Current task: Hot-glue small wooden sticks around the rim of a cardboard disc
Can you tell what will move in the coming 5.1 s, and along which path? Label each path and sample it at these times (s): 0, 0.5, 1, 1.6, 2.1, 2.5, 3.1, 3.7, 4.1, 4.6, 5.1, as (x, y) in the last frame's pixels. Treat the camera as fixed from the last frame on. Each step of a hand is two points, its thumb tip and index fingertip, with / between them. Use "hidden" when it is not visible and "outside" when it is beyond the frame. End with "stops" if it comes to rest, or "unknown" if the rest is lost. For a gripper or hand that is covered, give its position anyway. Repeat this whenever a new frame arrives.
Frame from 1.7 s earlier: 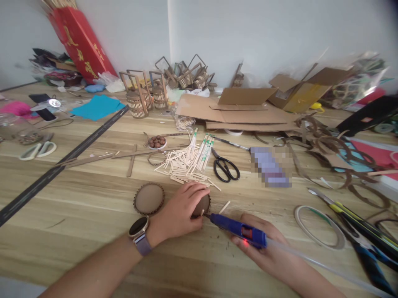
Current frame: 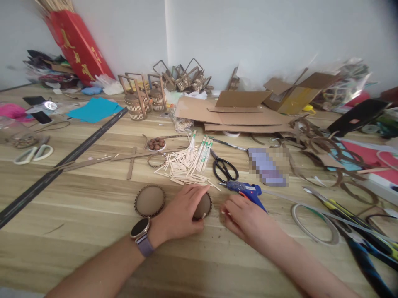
blue hot glue gun: (250, 192) (250, 192) (250, 192) (250, 192) (251, 194) (252, 195) (260, 202) (250, 222) (246, 225) stops
small wooden stick: (216, 214) (211, 217) (207, 216) stops
right hand: (227, 213)/(225, 217) (214, 217)/(211, 220) (213, 215)/(207, 220) (212, 215)/(208, 219) (252, 194)/(258, 205) (250, 203)/(256, 207) (252, 216)/(248, 214) (240, 229)/(237, 231) (237, 229)/(235, 231) (237, 231)/(234, 230) (237, 231)/(232, 227)

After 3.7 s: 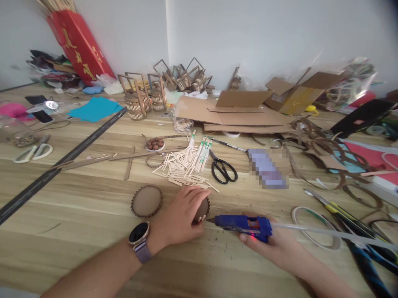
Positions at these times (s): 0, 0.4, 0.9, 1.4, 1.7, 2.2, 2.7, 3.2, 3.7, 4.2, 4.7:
blue hot glue gun: (248, 225) (244, 227) (243, 228) (242, 228) (242, 228) (261, 204) (255, 195) stops
small wooden stick: (213, 187) (213, 187) (213, 187) (213, 187) (213, 187) (213, 187) (213, 187) (212, 188) (221, 203) (209, 221) (207, 222)
right hand: (238, 232)/(234, 234) (235, 232)/(233, 233) (234, 234)/(232, 232) (234, 234)/(230, 230) (233, 233)/(231, 232) (247, 202)/(246, 212) (265, 207)/(258, 201) (221, 188)/(213, 187) (222, 209)/(218, 212) (213, 224)/(211, 230) (209, 222)/(206, 228)

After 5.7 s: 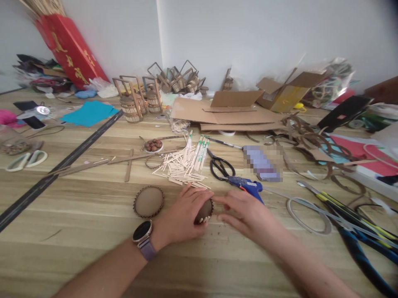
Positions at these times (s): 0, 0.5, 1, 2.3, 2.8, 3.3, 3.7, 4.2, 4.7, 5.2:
blue hot glue gun: (251, 188) (252, 189) (271, 190) (244, 216) (243, 217) (242, 218) (243, 216) (254, 191) stops
cardboard disc with a rim: (202, 209) (201, 206) (200, 203) (198, 199) (198, 200) (198, 200) (198, 200) (200, 204) (203, 210) (203, 209)
small wooden stick: (205, 220) (203, 218) (202, 215) (200, 210) (201, 210) (200, 210) (201, 210) (201, 215) (203, 223) (203, 222)
small wooden stick: (208, 219) (207, 217) (205, 213) (203, 209) (203, 208) (203, 208) (203, 209) (204, 214) (206, 222) (206, 221)
left hand: (204, 221)/(216, 196) (202, 219)/(210, 190) (202, 215)/(210, 188) (201, 211)/(205, 183) (201, 211)/(204, 183) (202, 211)/(206, 183) (202, 211)/(206, 184) (201, 217)/(207, 186) (203, 226)/(212, 194) (202, 227)/(210, 194)
right hand: (218, 212)/(213, 204) (253, 201)/(256, 205) (276, 199)/(262, 199) (234, 223)/(237, 231) (233, 224)/(236, 231) (233, 224)/(235, 230) (233, 221)/(235, 227) (257, 204)/(253, 208) (201, 180)/(199, 183) (211, 173)/(205, 168)

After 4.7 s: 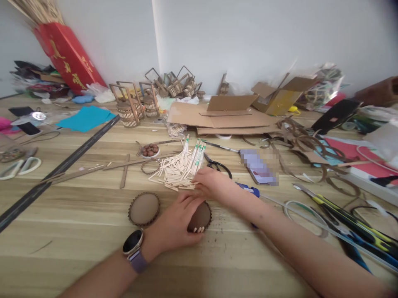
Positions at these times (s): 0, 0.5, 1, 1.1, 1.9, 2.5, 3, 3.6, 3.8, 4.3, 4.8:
blue hot glue gun: (251, 192) (251, 192) (251, 192) (251, 192) (251, 192) (251, 192) (250, 196) (255, 202) (245, 209) (242, 218) (240, 221)
small wooden stick: (199, 230) (199, 229) (200, 227) (200, 227) (199, 227) (198, 227) (198, 226) (195, 220) stops
small wooden stick: (202, 229) (202, 228) (203, 226) (203, 226) (203, 227) (201, 226) (201, 225) (198, 219) stops
small wooden stick: hidden (204, 173) (209, 222) (208, 222) (205, 225) (204, 225) (204, 224) (201, 218) stops
left hand: (200, 233)/(208, 199) (199, 234)/(207, 199) (200, 230)/(207, 198) (202, 231)/(206, 197) (198, 228)/(209, 198) (199, 226)/(208, 199) (197, 224)/(209, 198) (196, 219)/(205, 193) stops
right hand: (197, 185)/(195, 188) (207, 178)/(201, 172) (213, 223)/(208, 221) (212, 224)/(207, 223) (209, 224)/(205, 231) (227, 209)/(231, 209) (257, 209)/(257, 213) (246, 215)/(238, 209) (237, 219)/(237, 224) (234, 228)/(230, 229) (233, 228)/(232, 231)

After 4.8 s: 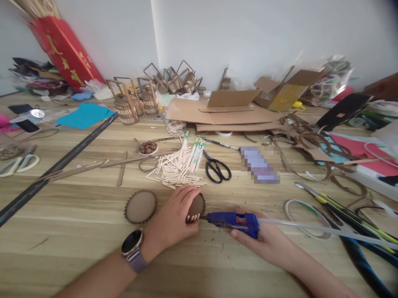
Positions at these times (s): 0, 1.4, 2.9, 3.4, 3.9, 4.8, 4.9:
blue hot glue gun: (236, 221) (236, 224) (242, 216) (239, 225) (237, 226) (243, 211) (250, 201)
right hand: (231, 227)/(230, 230) (230, 231)/(226, 225) (232, 221)/(226, 219) (232, 231)/(228, 227) (231, 233)/(228, 227) (233, 215)/(232, 214) (237, 204)/(236, 210)

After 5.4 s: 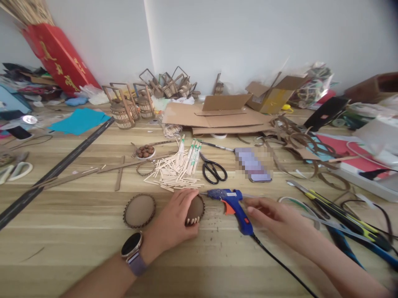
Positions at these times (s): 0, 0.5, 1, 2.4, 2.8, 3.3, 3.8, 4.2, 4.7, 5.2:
blue hot glue gun: (233, 202) (230, 197) (230, 197) (230, 197) (230, 197) (230, 197) (234, 198) (250, 190) (247, 196) (241, 217)
small wooden stick: hidden hidden (196, 171) (201, 218) (201, 218) (200, 218) stops
right hand: (245, 207)/(240, 208) (196, 181)/(195, 183) (201, 176)/(195, 174) (203, 220)/(201, 226) (202, 218)/(201, 225) (208, 221)/(205, 210) (237, 209)/(242, 210) (255, 193)/(244, 199) (243, 203)/(238, 211) (231, 224)/(226, 225)

